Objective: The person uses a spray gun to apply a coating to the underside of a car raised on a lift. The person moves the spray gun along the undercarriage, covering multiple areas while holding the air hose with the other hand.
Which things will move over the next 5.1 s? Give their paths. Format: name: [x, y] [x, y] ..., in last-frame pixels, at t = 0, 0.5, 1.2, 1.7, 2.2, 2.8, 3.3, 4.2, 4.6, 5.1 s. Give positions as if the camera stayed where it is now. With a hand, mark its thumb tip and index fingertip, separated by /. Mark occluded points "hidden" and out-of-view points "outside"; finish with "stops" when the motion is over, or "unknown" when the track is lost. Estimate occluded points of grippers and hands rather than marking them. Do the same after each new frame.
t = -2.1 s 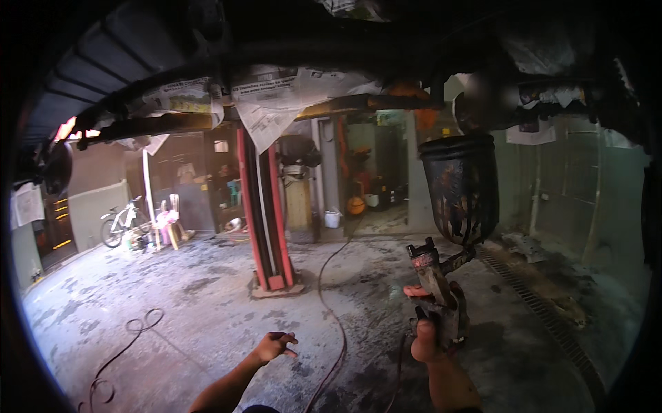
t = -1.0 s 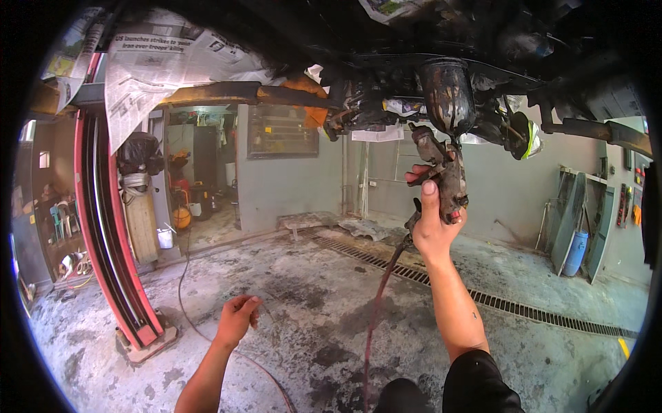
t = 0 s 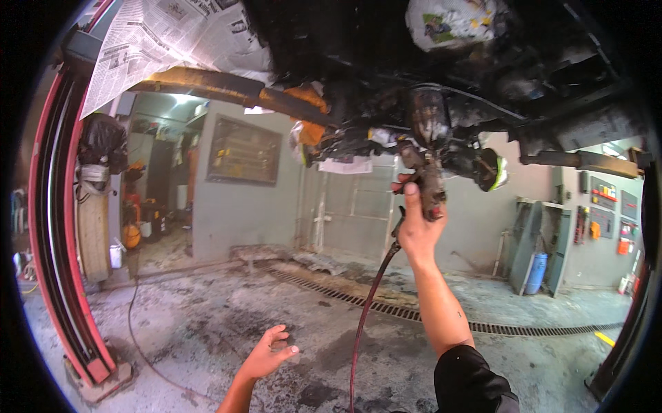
spray gun with black paint cup: [427, 167] [432, 129] [425, 116] [410, 113] [446, 114] [431, 129] [417, 119] [339, 112] [346, 106] [362, 53]
red air hose: [361, 324] [355, 363] [307, 367] [327, 289] [452, 243] [458, 236] [447, 234] [364, 228] [364, 211] [370, 220]
left hand: [296, 349]/[281, 328] [277, 360]/[274, 345] [265, 377]/[269, 365] [232, 362]/[231, 355] [195, 360]/[184, 352] [179, 401]/[158, 392] outside [139, 171]/[103, 171] [227, 296]/[167, 297] unknown
right hand: [410, 185]/[411, 172] [410, 163]/[420, 143] [401, 141]/[404, 135] [401, 140]/[388, 127] [441, 120]/[431, 109] [431, 140]/[425, 128] [422, 125]/[412, 110] [335, 131]/[330, 113] [351, 117]/[345, 103] [374, 58]/[362, 47]

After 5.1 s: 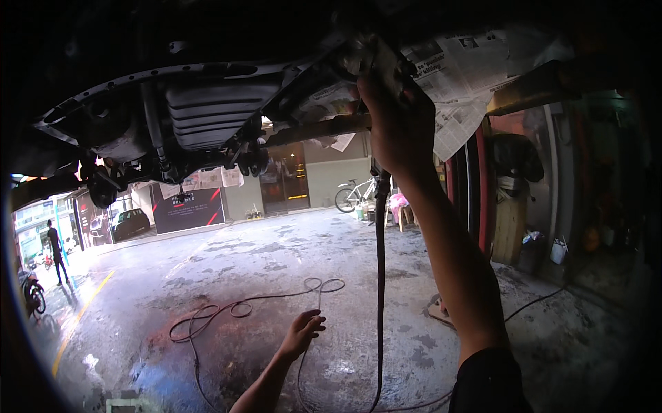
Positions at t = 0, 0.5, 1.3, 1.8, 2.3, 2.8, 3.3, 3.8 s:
spray gun with black paint cup: [380, 64] [352, 42] [314, 35] [299, 36] [337, 37] [308, 54] [313, 48] [326, 49]
red air hose: [381, 305] [351, 314] [325, 308] [317, 316] [357, 325] [338, 331] [329, 328] [301, 305]
left hand: [317, 319]/[318, 314] [303, 331]/[303, 325] [287, 340]/[281, 329] [322, 305]/[315, 280] [361, 332]/[363, 318] [343, 342]/[348, 334] [332, 336]/[336, 327] [303, 308]/[306, 301]
right hand: [360, 82]/[360, 86] [338, 51]/[334, 57] [294, 44]/[295, 45] [281, 50]/[282, 49] [314, 45]/[316, 55] [294, 67]/[286, 67] [291, 58]/[291, 53] [307, 51]/[305, 44]

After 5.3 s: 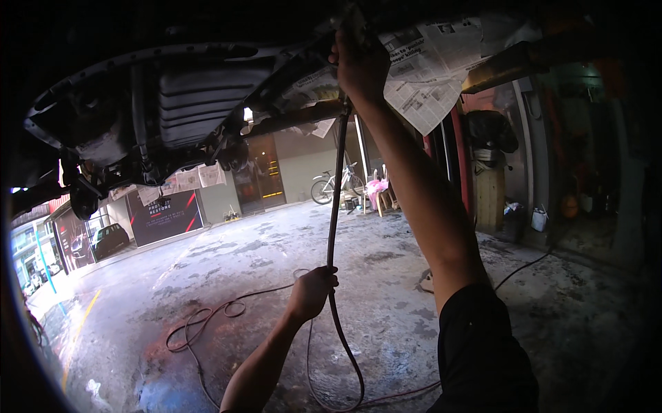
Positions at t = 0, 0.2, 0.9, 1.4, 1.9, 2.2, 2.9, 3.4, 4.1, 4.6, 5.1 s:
spray gun with black paint cup: [354, 26] [343, 32] [404, 26] [406, 52] [478, 45] [485, 45] [418, 63] [427, 158] [410, 190] [399, 202] [395, 193]
red air hose: [330, 277] [332, 287] [346, 284] [352, 303] [379, 293] [392, 296] [410, 306] [418, 334] [434, 344] [425, 347] [440, 348]
left hand: [332, 279]/[333, 273] [334, 291]/[336, 286] [348, 289]/[350, 280] [357, 307]/[355, 299] [383, 299]/[383, 289] [395, 301]/[397, 292] [377, 285]/[368, 257] [377, 77]/[387, 73] [415, 115]/[406, 112] [418, 140]/[398, 126] [415, 133]/[402, 122]
right hand: [340, 29]/[335, 41] [331, 39]/[326, 48] [393, 33]/[380, 33] [388, 69]/[385, 69] [457, 60]/[451, 60] [469, 62]/[459, 57] [406, 80]/[398, 77] [408, 199]/[425, 151] [399, 240]/[415, 197] [388, 244]/[395, 212] [391, 217]/[391, 196]

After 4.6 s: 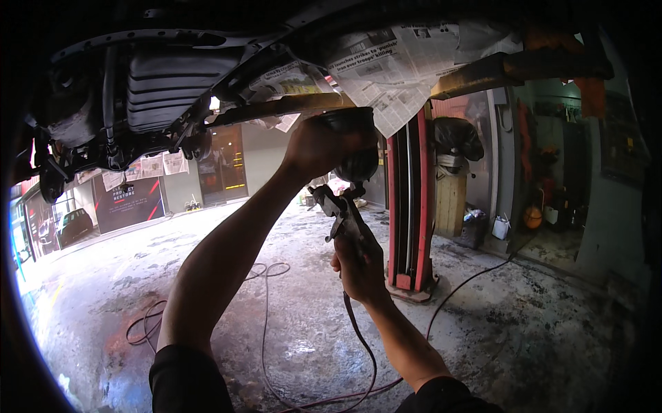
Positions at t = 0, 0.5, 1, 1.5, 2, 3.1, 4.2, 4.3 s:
spray gun with black paint cup: [345, 201] [341, 191] [412, 52] outside outside outside outside outside
red air hose: [368, 349] [383, 351] [428, 308] [404, 303] [377, 304] [367, 304] [377, 323] [377, 323]
left hand: [369, 139]/[353, 124] [366, 131]/[356, 120] [290, 179]/[287, 172] [403, 327]/[411, 299] [376, 320]/[386, 306] [363, 321]/[374, 307] [375, 342]/[381, 334] [374, 342]/[380, 334]
right hand: [332, 242]/[341, 211] [334, 215]/[338, 194] [406, 54]/[399, 62] outside outside outside outside outside

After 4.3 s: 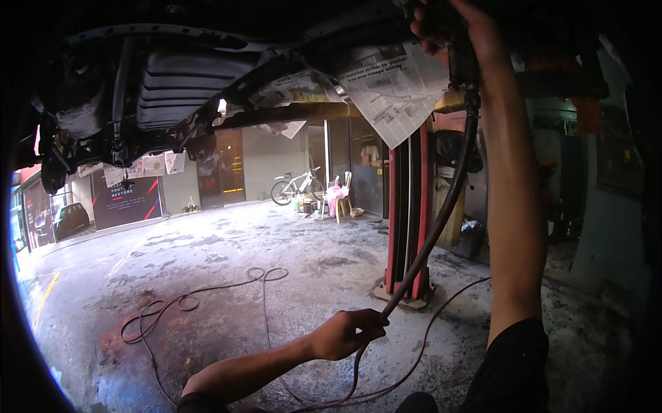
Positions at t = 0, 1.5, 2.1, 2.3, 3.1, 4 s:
spray gun with black paint cup: [451, 23] [422, 32] [340, 66] [325, 64] [330, 63] [333, 50]
red air hose: [383, 318] [347, 318] [299, 335] [293, 334] [296, 336] [281, 343]
left hand: [380, 335]/[385, 328] [344, 334]/[351, 323] [305, 346]/[306, 340] [299, 344]/[301, 337] [300, 343]/[303, 338] [292, 356]/[290, 345]
right hand: outside [432, 5]/[401, 14] [320, 80]/[317, 72] [305, 70]/[303, 70] [307, 85]/[303, 73] [325, 50]/[317, 44]

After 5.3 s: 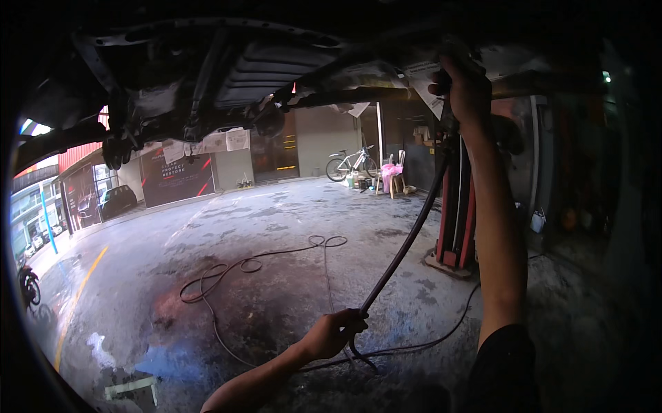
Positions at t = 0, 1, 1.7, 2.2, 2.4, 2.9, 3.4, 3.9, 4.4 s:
spray gun with black paint cup: [454, 56] outside outside outside outside outside outside hidden outside
red air hose: [361, 315] [330, 337] [310, 343] [288, 348] [286, 348] [282, 346] [272, 345] [260, 348] [268, 348]
left hand: [361, 327]/[366, 317] [330, 350]/[335, 338] [310, 355]/[316, 343] [289, 363]/[295, 352] [286, 364]/[292, 353] [282, 362]/[289, 349] [272, 362]/[278, 348] [262, 368]/[266, 351] [270, 368]/[274, 352]
right hand: [441, 55]/[437, 52] outside outside unknown

